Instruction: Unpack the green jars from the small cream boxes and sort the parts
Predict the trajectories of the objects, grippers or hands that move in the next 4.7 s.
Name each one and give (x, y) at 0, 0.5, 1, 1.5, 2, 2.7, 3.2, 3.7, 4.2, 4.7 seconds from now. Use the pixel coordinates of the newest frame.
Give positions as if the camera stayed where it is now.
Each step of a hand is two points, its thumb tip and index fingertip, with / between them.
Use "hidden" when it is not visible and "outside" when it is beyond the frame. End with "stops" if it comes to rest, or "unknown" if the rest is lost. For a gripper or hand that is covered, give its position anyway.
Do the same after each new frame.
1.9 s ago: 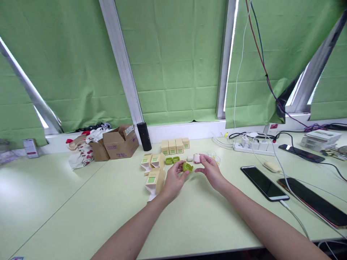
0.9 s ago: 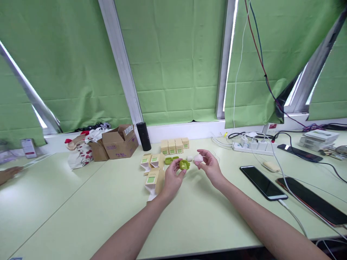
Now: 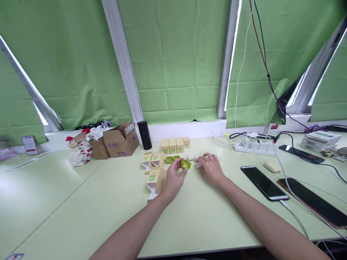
right hand: (204, 167)/(197, 163) (203, 164)/(195, 159) (204, 163)/(195, 158) (199, 164)/(195, 157) (204, 164)/(194, 158) (199, 156)/(196, 156) (190, 169)/(189, 158) stops

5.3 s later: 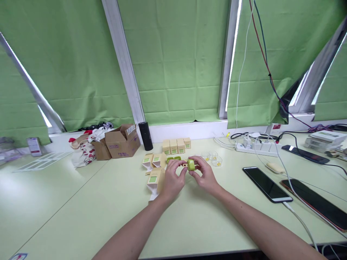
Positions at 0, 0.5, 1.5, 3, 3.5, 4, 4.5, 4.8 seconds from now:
right hand: (191, 171)/(188, 160) (190, 172)/(188, 160) (190, 173)/(187, 161) (197, 171)/(189, 157) (195, 169)/(188, 162) (196, 168)/(189, 167) (195, 167)/(191, 170) (195, 167)/(192, 171)

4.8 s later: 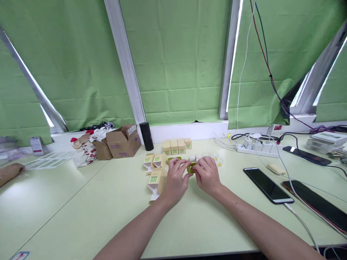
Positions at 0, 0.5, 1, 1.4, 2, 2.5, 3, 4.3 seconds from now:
green jar shell: (191, 168) (190, 167) (184, 162) (175, 155) (174, 155) (177, 156) (182, 160) (181, 165)
left hand: (189, 171)/(193, 163) (188, 170)/(191, 161) (183, 167)/(183, 157) (175, 159)/(170, 150) (176, 158)/(171, 153) (175, 156)/(177, 161) (179, 159)/(180, 164) (176, 169)/(177, 172)
right hand: (197, 167)/(193, 171) (195, 168)/(193, 172) (195, 167)/(192, 170) (192, 165)/(190, 169) (190, 164)/(188, 166) (190, 176)/(189, 177) (188, 186)/(187, 187) (188, 185)/(186, 185)

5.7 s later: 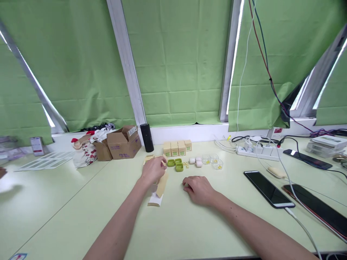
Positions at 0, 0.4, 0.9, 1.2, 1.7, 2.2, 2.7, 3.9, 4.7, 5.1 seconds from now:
small cream box: (188, 146) (188, 146) (188, 146) (188, 146) (188, 146) (188, 145) (188, 148) (190, 177) stops
left hand: (163, 166)/(166, 164) (165, 178)/(161, 170) (162, 177)/(159, 169) (168, 169)/(165, 164) (190, 189)/(189, 187) (190, 188)/(189, 186) (189, 188)/(189, 185) (182, 178)/(186, 167) (181, 175)/(184, 172) (184, 177)/(184, 169)
right hand: (188, 188)/(186, 188) (188, 189)/(184, 188) (188, 189)/(184, 188) (188, 188)/(184, 188) (197, 152)/(194, 150) (192, 147)/(189, 140) (191, 149)/(189, 143) (197, 186)/(195, 164) (200, 168)/(202, 171) (201, 169)/(201, 169)

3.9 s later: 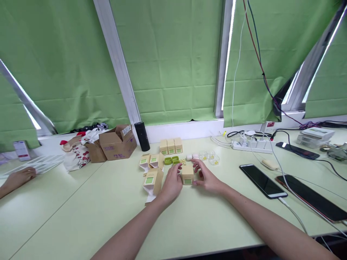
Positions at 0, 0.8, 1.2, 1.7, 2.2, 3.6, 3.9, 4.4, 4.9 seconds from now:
small cream box: (188, 175) (188, 174) (188, 172) (188, 171) (186, 167) (189, 173) stops
left hand: (179, 176)/(183, 165) (178, 173)/(181, 170) (181, 175)/(180, 166) (188, 178)/(184, 168) (186, 173)/(183, 162) (186, 179)/(187, 171) (186, 180)/(188, 173) stops
right hand: (194, 183)/(191, 162) (197, 165)/(199, 167) (198, 166)/(198, 166) (196, 167)/(195, 171) (197, 165)/(195, 160) (195, 174)/(192, 162) (195, 176)/(191, 163) (195, 181)/(189, 164) (195, 180)/(190, 162)

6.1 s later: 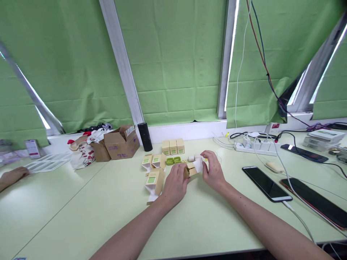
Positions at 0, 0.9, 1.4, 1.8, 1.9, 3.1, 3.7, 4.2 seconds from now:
small cream box: (191, 170) (187, 169) (186, 172) (187, 172) (187, 173) (185, 168) (178, 160) (179, 157)
green jar with clear lid: hidden (188, 171) (187, 171) (190, 171) (192, 171) (198, 165) (198, 170) (196, 173)
left hand: (187, 178)/(189, 168) (185, 177)/(185, 161) (184, 178)/(185, 163) (188, 180)/(189, 164) (188, 180)/(190, 165) (184, 175)/(184, 160) (180, 163)/(170, 153) (174, 160)/(175, 158)
right hand: (205, 163)/(200, 156) (198, 171)/(196, 174) (197, 176)/(191, 173) (194, 173)/(192, 172) (193, 174)/(192, 173) (200, 158)/(203, 162) (199, 164)/(200, 166) (198, 168)/(197, 168)

